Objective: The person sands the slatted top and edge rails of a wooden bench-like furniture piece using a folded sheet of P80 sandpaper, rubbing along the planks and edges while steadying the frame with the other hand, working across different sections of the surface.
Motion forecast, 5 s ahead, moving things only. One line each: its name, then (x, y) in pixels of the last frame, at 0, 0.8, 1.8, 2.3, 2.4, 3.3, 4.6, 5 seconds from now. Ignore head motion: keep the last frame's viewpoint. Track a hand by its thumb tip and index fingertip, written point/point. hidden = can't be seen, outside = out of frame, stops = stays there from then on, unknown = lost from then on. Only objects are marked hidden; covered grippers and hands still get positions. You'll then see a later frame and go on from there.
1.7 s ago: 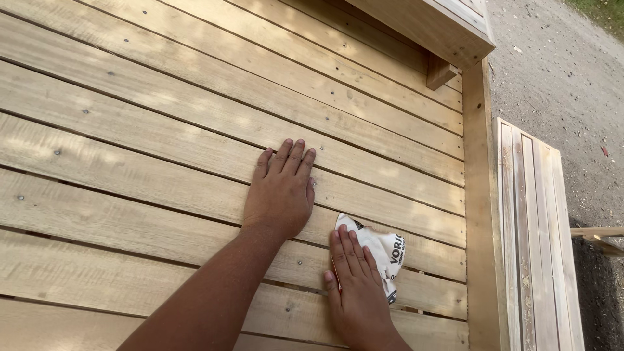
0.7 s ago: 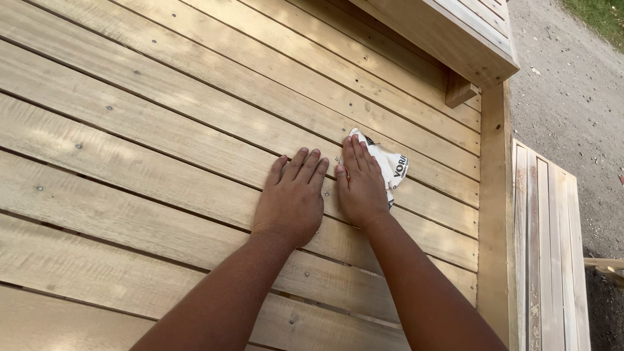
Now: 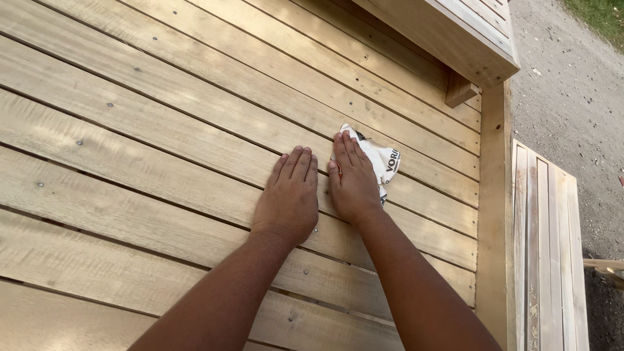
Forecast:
folded sandpaper sheet: (369, 164) (372, 197) (397, 243) (358, 196) (400, 207) (370, 213) (400, 218) (379, 229)
right hand: (329, 162)/(337, 134) (336, 201)/(341, 171) (366, 248)/(369, 219) (328, 203)/(333, 177) (371, 209)/(375, 185) (337, 223)/(341, 192) (366, 220)/(372, 192) (343, 244)/(347, 211)

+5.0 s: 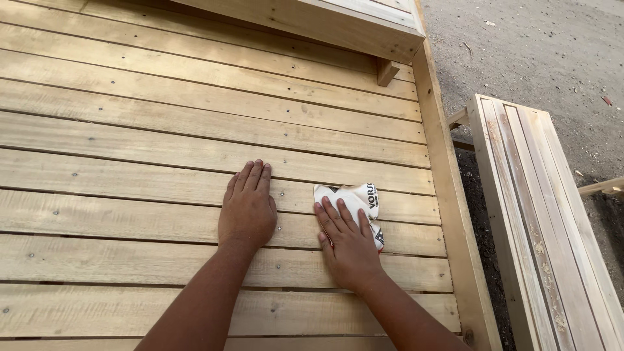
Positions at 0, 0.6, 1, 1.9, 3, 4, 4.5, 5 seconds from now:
folded sandpaper sheet: (349, 213) (323, 339) (242, 279) (320, 190) (294, 231) (304, 238) (330, 180) (252, 252)
left hand: (268, 194)/(265, 166) outside/(308, 335) (243, 313)/(267, 280) (338, 218)/(351, 196) (313, 271)/(331, 244) (320, 278)/(337, 255) (352, 208)/(365, 187) (271, 291)/(291, 264)
right hand: (320, 235)/(318, 205) (343, 314)/(345, 319) (381, 278)/(390, 255) (371, 259)/(393, 235) stops

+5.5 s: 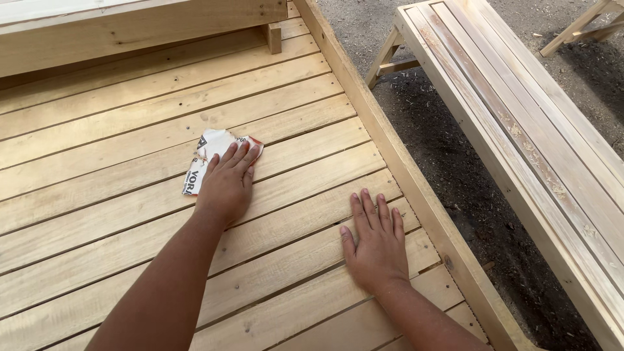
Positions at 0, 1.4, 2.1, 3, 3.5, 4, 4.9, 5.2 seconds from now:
folded sandpaper sheet: (220, 161) (279, 247) (314, 139) (309, 147) (310, 343) (324, 142) (320, 139) (334, 192)
left hand: (253, 169)/(258, 145) (312, 281)/(325, 249) (346, 155)/(353, 133) (338, 162)/(347, 140) outside (351, 160)/(361, 143) (343, 154)/(354, 138) (360, 222)/(373, 199)
right hand: (344, 229)/(357, 194) (344, 227)/(357, 194) (339, 230)/(355, 196) (345, 229)/(366, 196) (394, 255)/(411, 216) (392, 257)/(421, 218) (395, 256)/(427, 217) (392, 256)/(420, 216)

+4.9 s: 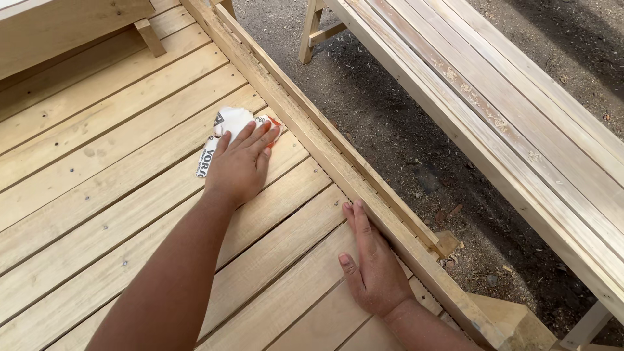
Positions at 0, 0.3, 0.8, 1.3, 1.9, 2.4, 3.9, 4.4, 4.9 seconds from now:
folded sandpaper sheet: (239, 139) (267, 194) (250, 163) (252, 255) (210, 139) outside (181, 164) outside (130, 210)
left hand: (268, 150)/(278, 129) (301, 218)/(311, 189) (282, 181)/(292, 158) (291, 280)/(298, 250) (246, 144)/(250, 119) outside/(256, 339) (221, 165)/(222, 137) outside/(234, 338) (169, 202)/(163, 174)
right hand: (338, 248)/(364, 197) (338, 247)/(358, 197) (336, 248)/(355, 201) (328, 246)/(340, 203) (290, 235)/(303, 189) (291, 232)/(306, 187) (295, 233)/(308, 187) stops

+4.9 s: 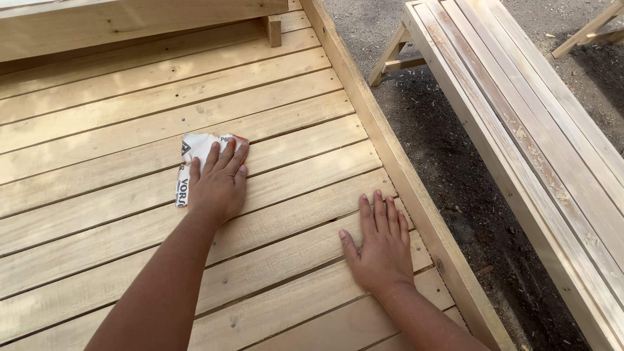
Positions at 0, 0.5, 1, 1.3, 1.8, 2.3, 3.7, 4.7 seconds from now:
folded sandpaper sheet: (210, 167) (240, 294) (300, 162) (256, 318) (308, 291) (363, 246) outside (341, 330)
left hand: (242, 171)/(243, 146) (283, 321)/(290, 284) (335, 175)/(340, 148) outside/(306, 320) (334, 330)/(359, 304) (394, 280)/(410, 251) outside outside/(374, 350)
right hand: (345, 231)/(366, 193) (343, 230)/(366, 193) (349, 228)/(367, 197) (346, 251)/(360, 215) (426, 345)/(425, 343) outside/(442, 350) outside outside

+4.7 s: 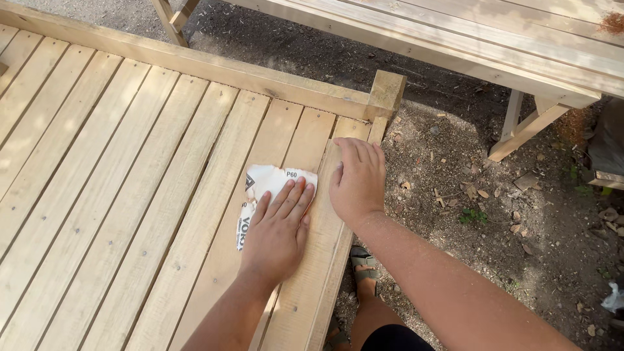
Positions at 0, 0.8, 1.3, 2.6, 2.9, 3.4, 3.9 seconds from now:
folded sandpaper sheet: (274, 203) (266, 161) (232, 230) (248, 185) (238, 321) (265, 170) (260, 253)
left hand: (303, 223)/(306, 191) (298, 172)/(298, 142) (258, 251)/(266, 223) (281, 205)/(286, 175) (271, 321)/(282, 305) (298, 188)/(299, 158) (293, 282)/(305, 252)
right hand: (342, 166)/(339, 140) (342, 168)/(337, 141) (332, 169)/(336, 144) (323, 172)/(333, 142) (320, 173)/(333, 140) (324, 172)/(332, 142) (337, 168)/(334, 143)

